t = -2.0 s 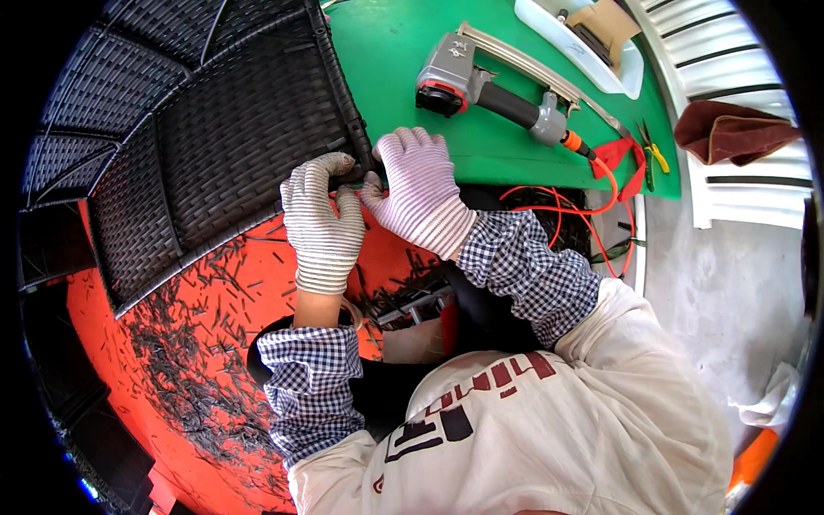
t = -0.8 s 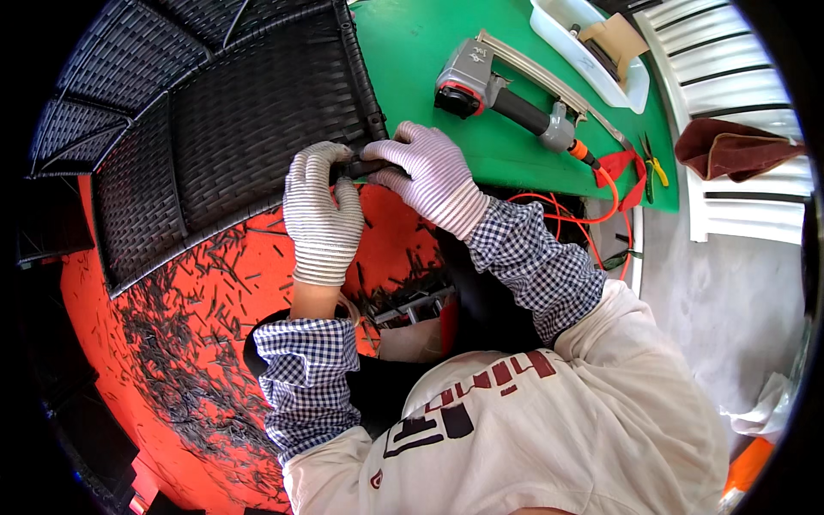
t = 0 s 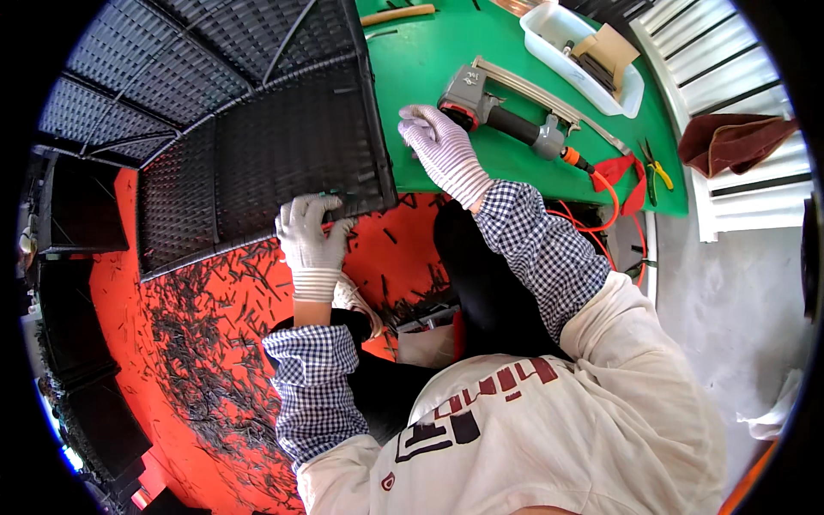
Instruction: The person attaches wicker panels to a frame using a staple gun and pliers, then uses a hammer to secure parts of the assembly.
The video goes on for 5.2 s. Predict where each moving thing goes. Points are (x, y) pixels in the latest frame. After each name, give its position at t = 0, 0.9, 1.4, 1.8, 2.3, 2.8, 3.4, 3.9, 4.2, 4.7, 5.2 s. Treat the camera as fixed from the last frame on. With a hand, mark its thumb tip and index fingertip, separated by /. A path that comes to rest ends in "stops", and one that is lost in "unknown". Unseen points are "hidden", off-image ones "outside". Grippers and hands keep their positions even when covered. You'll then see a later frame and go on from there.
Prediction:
black wicker panel assembly: (219, 109) (211, 95) (213, 82) (200, 84) (196, 81) (213, 92) (217, 79) (205, 77) (201, 85) (207, 88) (208, 94)
pink-handled cutters: hidden hidden (356, 42) (356, 42) (356, 42) (385, 47) (417, 55) (452, 20) (437, 88) (401, 169) (392, 169)
left hand: (348, 218)/(336, 203) (234, 278)/(241, 266) (264, 243)/(265, 233) (279, 237)/(278, 224) (272, 244)/(277, 228) (298, 263)/(312, 234) (322, 245)/(332, 223) (340, 250)/(359, 243) (345, 231)/(361, 232) (357, 111)/(341, 110) (358, 102)/(350, 123)
right hand: (401, 122)/(404, 114) (366, 52)/(387, 26) (636, 162)/(644, 157) (633, 163)/(645, 151) (514, 65)/(509, 54) (364, 58)/(351, 44) (408, 40)/(441, 24) (441, 34)/(448, 23) (432, 74)/(421, 69) (381, 155)/(386, 159) (375, 152)/(380, 160)

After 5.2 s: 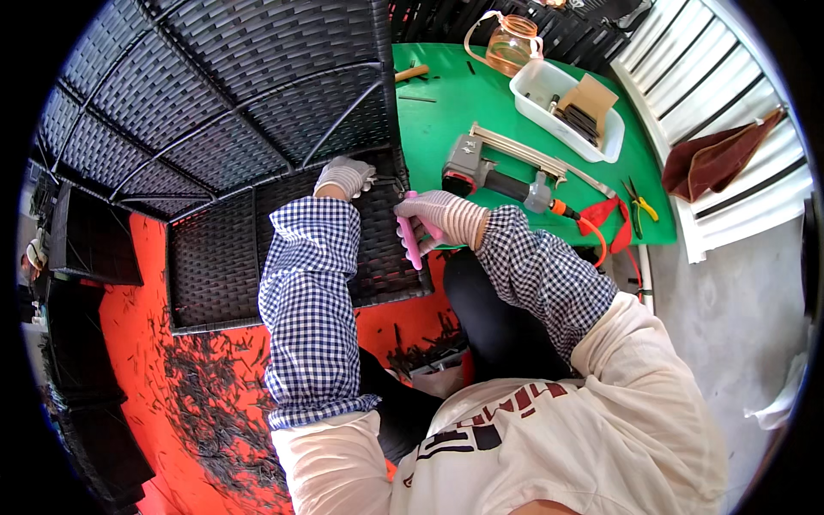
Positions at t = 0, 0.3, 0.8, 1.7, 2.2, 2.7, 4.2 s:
pink-handled cutters: (409, 225) (411, 226) (400, 220) (383, 224) (380, 225) (381, 220) (386, 216)
left hand: (373, 163)/(367, 183) (386, 172)/(381, 188) (387, 170)/(385, 183) (371, 188)/(372, 188) (374, 176)/(372, 187) (376, 170)/(373, 184) (230, 389)/(213, 386)
right hand: (394, 211)/(398, 218) (396, 208)/(400, 218) (383, 199)/(391, 208) (366, 198)/(370, 213) (364, 197)/(368, 220) (369, 191)/(371, 206) (366, 198)/(368, 209)

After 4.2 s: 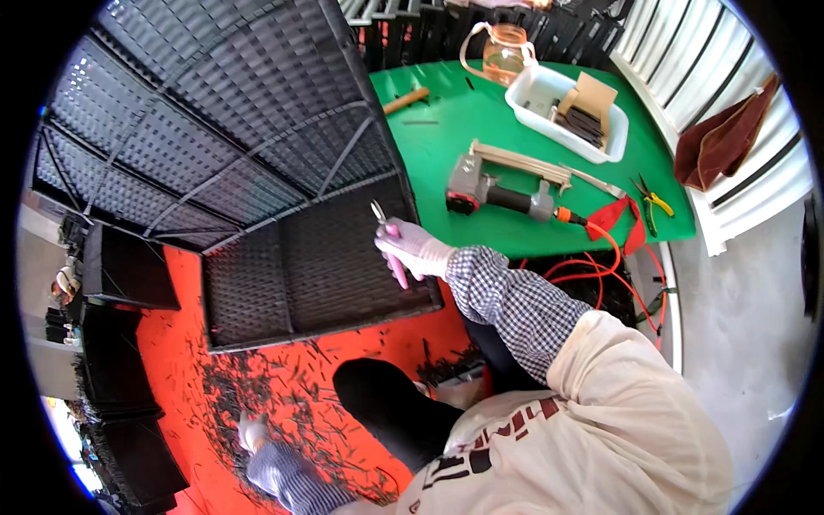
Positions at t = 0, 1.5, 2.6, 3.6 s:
black wicker panel assembly: (251, 180) (251, 180) (244, 200) (137, 245)
pink-handled cutters: (391, 247) (467, 125) (473, 132) (473, 132)
left hand: (262, 412)/(246, 409) (372, 360)/(361, 353) (273, 358)/(276, 354) (149, 463)/(146, 450)
right hand: (374, 230)/(378, 240) (463, 128)/(466, 98) outside outside

